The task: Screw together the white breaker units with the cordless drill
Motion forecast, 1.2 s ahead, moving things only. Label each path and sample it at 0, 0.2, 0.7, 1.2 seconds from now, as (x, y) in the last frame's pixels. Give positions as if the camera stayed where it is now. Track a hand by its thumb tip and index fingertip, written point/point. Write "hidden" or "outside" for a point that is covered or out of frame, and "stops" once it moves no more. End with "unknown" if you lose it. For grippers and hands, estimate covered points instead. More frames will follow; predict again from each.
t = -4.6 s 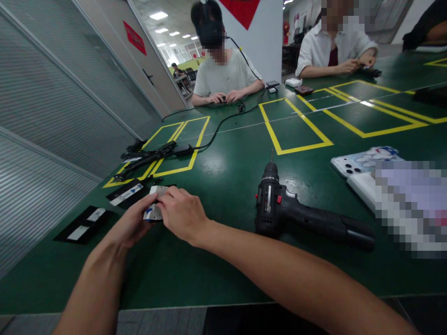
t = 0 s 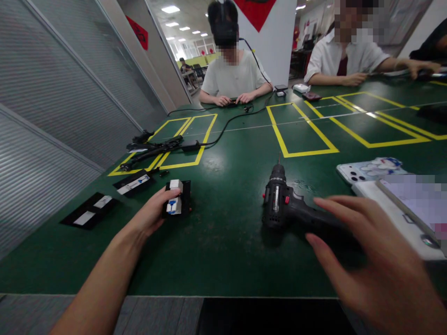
black cordless drill: (299, 209) (296, 207) (282, 213) (280, 213)
white breaker unit on black plate: (176, 198) (178, 197) (225, 183) (227, 194)
left hand: (183, 191)/(187, 187) (186, 189)/(189, 186) (231, 177)/(236, 174) (233, 189)/(235, 182)
right hand: (316, 229)/(315, 202) (298, 221)/(291, 185) (301, 229)/(286, 191) (300, 227)/(285, 192)

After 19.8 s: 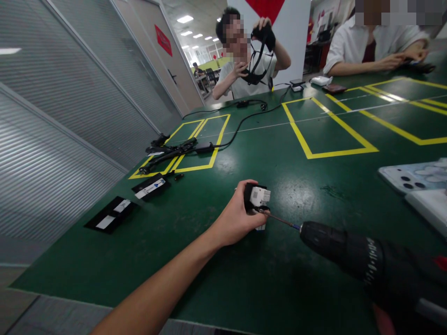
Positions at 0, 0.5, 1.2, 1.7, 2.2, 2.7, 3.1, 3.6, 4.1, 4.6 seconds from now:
black cordless drill: hidden hidden (324, 204) (351, 215) stops
white breaker unit on black plate: (258, 205) (252, 201) (239, 190) (236, 189) (243, 214) (246, 204) stops
small black clip: hidden hidden hidden hidden hidden (245, 204) (245, 198) (203, 172) (207, 177) (209, 174)
left hand: (270, 214)/(262, 186) (264, 204)/(257, 185) (248, 189)/(247, 181) (245, 187)/(247, 181) (250, 219)/(260, 205) (245, 217)/(251, 195) (248, 207)/(252, 193) (209, 176)/(204, 170) (206, 180)/(201, 177) (209, 176)/(207, 174)

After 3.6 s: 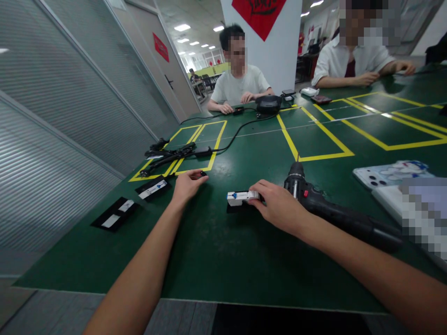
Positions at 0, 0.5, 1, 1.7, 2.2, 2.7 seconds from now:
white breaker unit on black plate: (242, 199) (242, 199) (242, 199) (233, 197) (164, 206) (164, 206)
left hand: (209, 177)/(204, 172) (206, 181)/(201, 179) (208, 177)/(206, 176) (240, 206)/(235, 191) (176, 210)/(164, 205) (171, 209)/(161, 203)
right hand: (251, 200)/(250, 195) (251, 201)/(251, 196) (251, 201)/(251, 197) (255, 196)/(248, 182) unknown

